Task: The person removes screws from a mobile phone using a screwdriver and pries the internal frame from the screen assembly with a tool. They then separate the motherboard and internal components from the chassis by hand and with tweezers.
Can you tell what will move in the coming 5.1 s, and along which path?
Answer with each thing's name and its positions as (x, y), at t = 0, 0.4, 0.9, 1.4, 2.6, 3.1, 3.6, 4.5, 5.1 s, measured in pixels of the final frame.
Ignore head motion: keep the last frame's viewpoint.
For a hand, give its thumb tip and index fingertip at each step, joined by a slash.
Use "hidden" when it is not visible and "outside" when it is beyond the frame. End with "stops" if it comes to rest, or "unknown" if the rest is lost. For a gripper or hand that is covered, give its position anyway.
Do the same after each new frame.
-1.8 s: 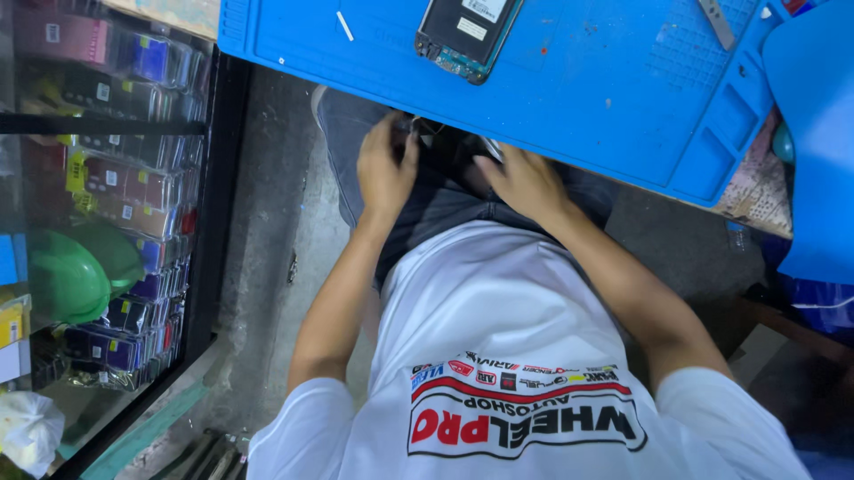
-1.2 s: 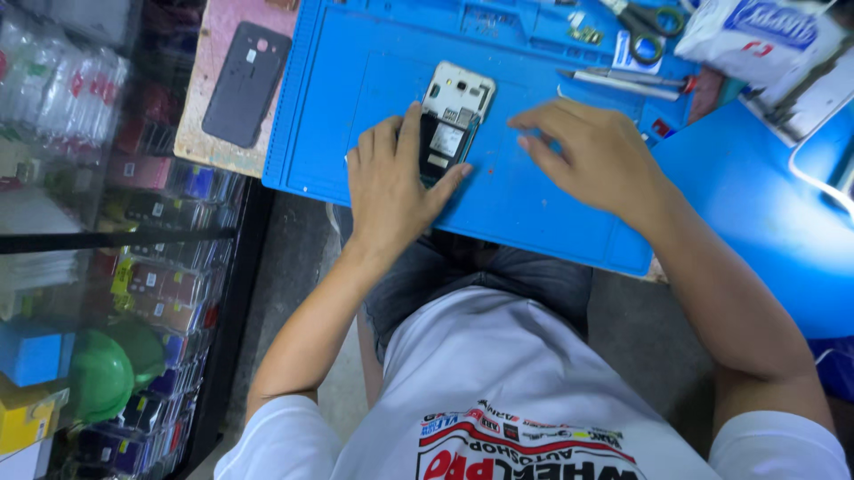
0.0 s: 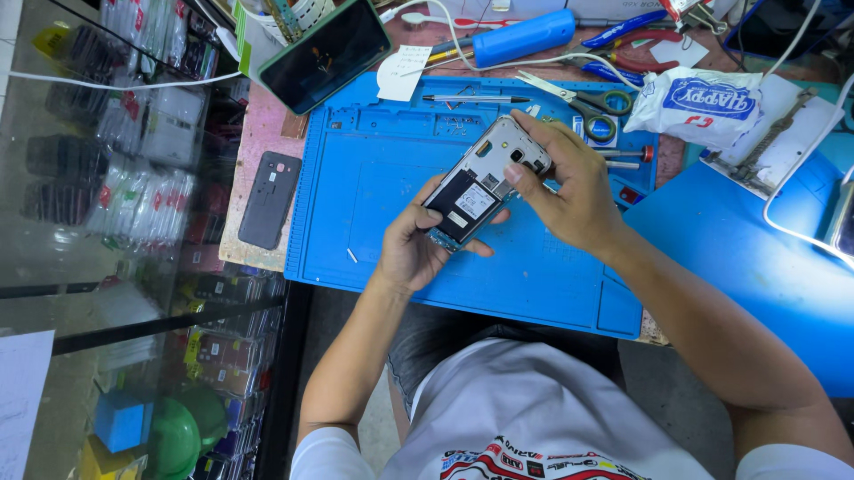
opened smartphone with cracked screen: (483, 184) (484, 191) (466, 172) (478, 178) (465, 189) (456, 206) (433, 204) (435, 212) (431, 269)
white inner phone frame cover: (512, 151) (506, 157) hidden hidden (470, 153) (470, 171) (467, 185) (461, 211) (442, 239)
small blue circuit board strip: (446, 240) (451, 247) hidden hidden (458, 256) (432, 268) (393, 228) (410, 278) (421, 312)
left hand: (435, 216)/(471, 170) (439, 214)/(478, 174) (491, 226)/(421, 151) (491, 230)/(433, 163) (426, 229)/(467, 171) (409, 220)/(467, 190) (449, 246)/(433, 189) (458, 218)/(432, 189) (468, 275)/(403, 235)
right hand: (508, 170)/(516, 116) (508, 173)/(514, 117) (492, 206)/(484, 168) (498, 210)/(486, 167) (481, 248)/(490, 227) (497, 222)/(493, 157) (478, 227)/(481, 194) (471, 218)/(475, 211) (556, 203)/(565, 192)

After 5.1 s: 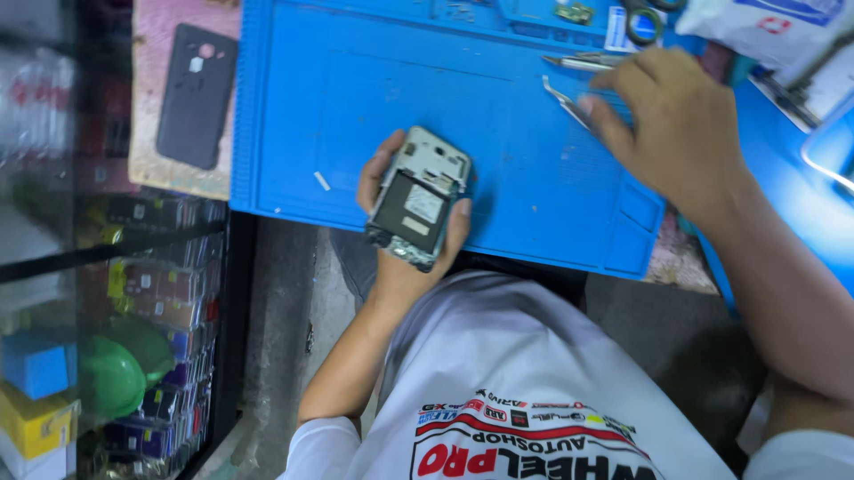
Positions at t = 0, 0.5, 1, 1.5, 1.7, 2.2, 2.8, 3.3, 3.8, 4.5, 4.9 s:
opened smartphone with cracked screen: (419, 197) (420, 196) (434, 196) (483, 170) (482, 174) (484, 178) (468, 187) (594, 177) (482, 144) (540, 138) (531, 140)
curved metal tweezers: (574, 109) (560, 113) (572, 117) (539, 173) (527, 169) (506, 174) hidden hidden hidden (545, 140) (534, 156)
white inner phone frame cover: (435, 159) (430, 160) (450, 155) (499, 132) (500, 136) (503, 141) hidden hidden (467, 110) (548, 99) (539, 100)
small blue circuit board strip: (407, 251) (418, 243) (416, 264) (454, 228) (452, 231) (453, 233) (452, 229) hidden hidden hidden hidden
left hand: (465, 205)/(383, 154) (473, 208)/(373, 145) (468, 232)/(382, 212) (483, 228)/(427, 187) (486, 232)/(430, 195) (485, 235)/(435, 220) (484, 229)/(436, 207) (604, 222)/(582, 180) (504, 215)/(480, 186) (543, 220)/(531, 185) (549, 215)/(527, 182)
right hand: (586, 112)/(601, 96) (556, 127)/(571, 125) (578, 125)/(568, 112) (516, 175)/(523, 164) (505, 172)/(512, 163) (501, 174)/(504, 165) (496, 151)/(505, 142) (341, 163)/(359, 142) (480, 118)/(497, 101) (532, 155)/(544, 147) (528, 162)/(534, 164)

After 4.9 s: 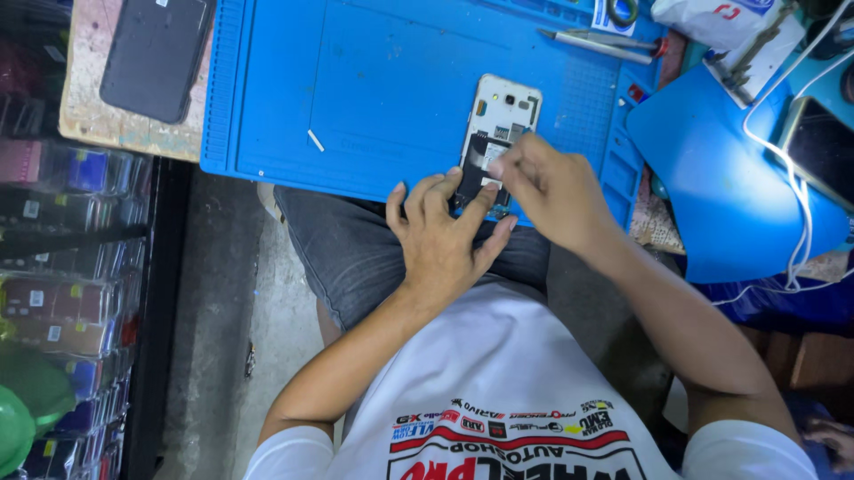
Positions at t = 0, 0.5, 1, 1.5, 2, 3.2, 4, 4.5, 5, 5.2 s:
opened smartphone with cracked screen: (496, 147) (512, 130) (503, 142) (498, 151) (495, 150) (499, 153) (483, 128) (557, 123) (544, 162) (528, 154)
curved metal tweezers: (496, 163) (629, 100) (643, 83) stops
red-capped screwdriver: (614, 39) (614, 39) (614, 39) outside outside (599, 29) (702, 23) (693, 22) stops
silver craft knife: (598, 47) (598, 47) (598, 47) (598, 47) (598, 47) (598, 47) (598, 47) (598, 47) (598, 47) (627, 10)
white inner phone frame cover: (506, 108) (534, 99) (533, 131) (533, 143) (531, 142) (532, 145) (519, 113) hidden hidden hidden
left hand: (512, 221)/(492, 188) (487, 203)/(472, 144) (468, 189)/(464, 117) (470, 195)/(465, 127) (471, 194)/(469, 133) (472, 197)/(468, 138) (463, 182)/(454, 97) (571, 226)/(609, 204) (502, 132)/(497, 112) (479, 132)/(473, 115)
right hand: (496, 169)/(500, 171) (610, 121)/(613, 107) (652, 70)/(666, 55) (670, 64)/(681, 55) (611, 40)/(640, 31) (559, 114)/(583, 90) (686, 41)/(697, 33) (587, 117)/(554, 107) (588, 93)/(583, 65) (607, 44)/(617, 28)

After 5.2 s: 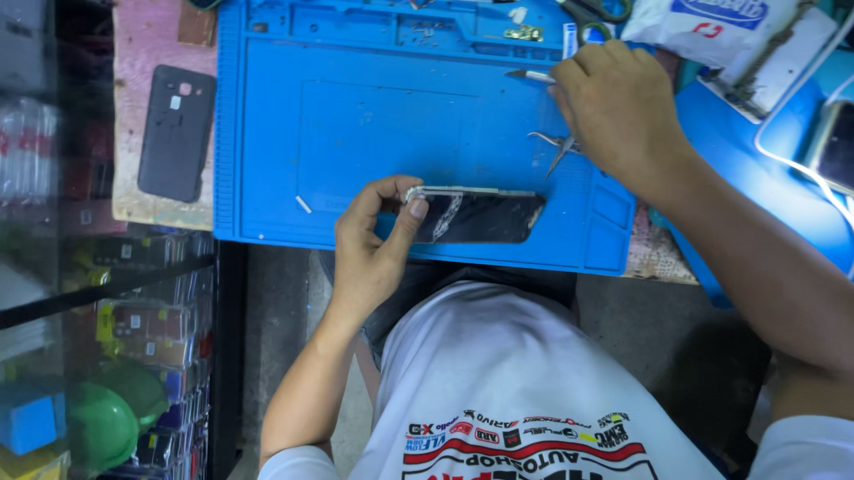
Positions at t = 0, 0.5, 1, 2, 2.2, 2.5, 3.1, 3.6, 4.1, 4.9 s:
opened smartphone with cracked screen: (474, 215) (453, 205) (456, 221) (448, 228) (447, 224) (453, 210) (450, 203) (447, 205) (453, 221) (429, 156)
silver craft knife: (540, 76) (509, 112) (490, 195) (482, 221) (478, 216) (483, 184) (461, 176) (462, 182) (470, 209) (499, 147)
left hand: (421, 201)/(417, 184) (448, 238)/(405, 168) (450, 251)/(422, 196) (437, 236)/(415, 222) (438, 233)/(416, 215) (424, 190)/(410, 196) (415, 171)/(402, 188) (418, 172)/(403, 188) (449, 210)/(415, 210) (463, 167)/(330, 135)
right hand: (552, 93)/(561, 76) (535, 120)/(531, 102) (538, 218)/(499, 188) (538, 237)/(497, 218) (532, 234)/(495, 214) (530, 214)/(495, 186) (509, 185)/(506, 174) (490, 195)/(470, 172) (477, 209)/(485, 201) (475, 153)/(483, 144)

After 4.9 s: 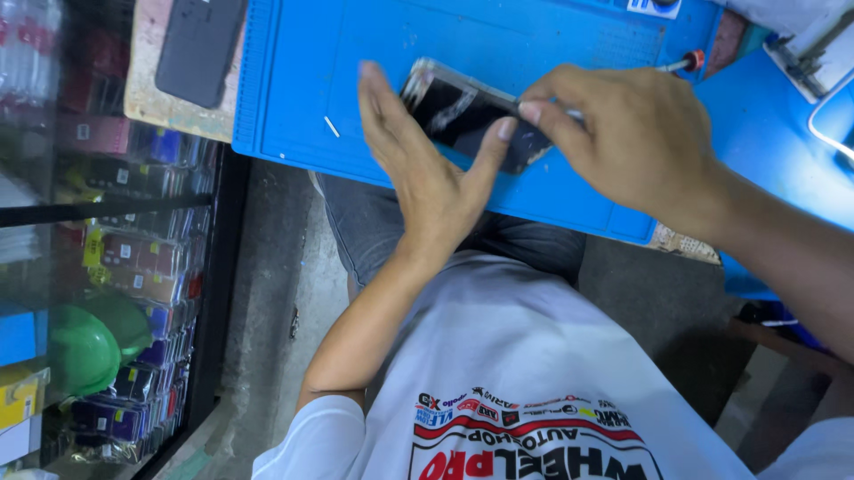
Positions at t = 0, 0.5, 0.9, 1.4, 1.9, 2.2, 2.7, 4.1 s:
opened smartphone with cracked screen: (474, 117) (464, 97) (466, 103) (467, 99) (446, 93) (439, 92) (432, 79) (378, 125)
silver craft knife: (554, 109) (518, 105) (557, 119) (540, 122) (547, 95) (541, 90) (528, 93) (536, 78)
left hand: (506, 133)/(373, 86) (533, 129)/(379, 58) (520, 128)/(397, 38) (519, 125)/(393, 36) (512, 100)/(367, 56) (509, 97)/(367, 62) (500, 85)/(361, 67) (297, 70)/(370, 17)
right hand: (526, 114)/(533, 107) (526, 117)/(529, 108) (532, 132)/(530, 121) (573, 116)/(581, 103) (532, 122)/(524, 94) (512, 119)/(501, 86) (483, 105)/(481, 67) (553, 49)/(546, 32)

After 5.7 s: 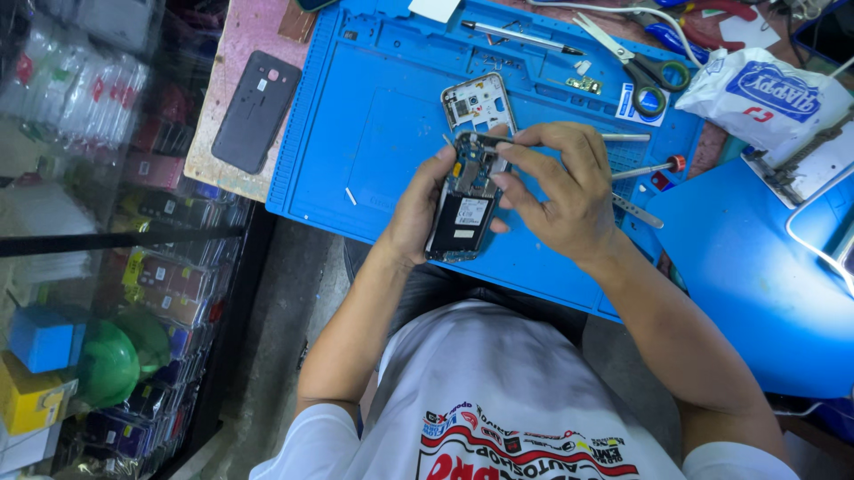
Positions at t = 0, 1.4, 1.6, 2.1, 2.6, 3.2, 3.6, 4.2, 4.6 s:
opened smartphone with cracked screen: (467, 197) (456, 205) (461, 208) (445, 177) (438, 170) (413, 167) (411, 153) (433, 161) (432, 165)
small blue circuit board strip: (459, 255) (452, 268) (453, 271) (456, 241) (456, 229) (479, 201) (494, 182) (481, 181) (499, 207)
left hand: (446, 145)/(500, 129) (425, 149)/(473, 119) (431, 149)/(481, 121) (398, 127)/(442, 92) (395, 125)/(427, 91) (350, 133)/(375, 81) (349, 136)/(376, 72) (382, 138)/(405, 79) (380, 135)/(413, 83)
right hand: (490, 174)/(503, 146) (548, 56)/(545, 33) (498, 176)/(500, 140) (462, 254)/(465, 220) (462, 241)/(463, 219) (478, 224)/(479, 216) (500, 173)/(496, 166) (481, 192)/(485, 203) (491, 184)/(493, 195)

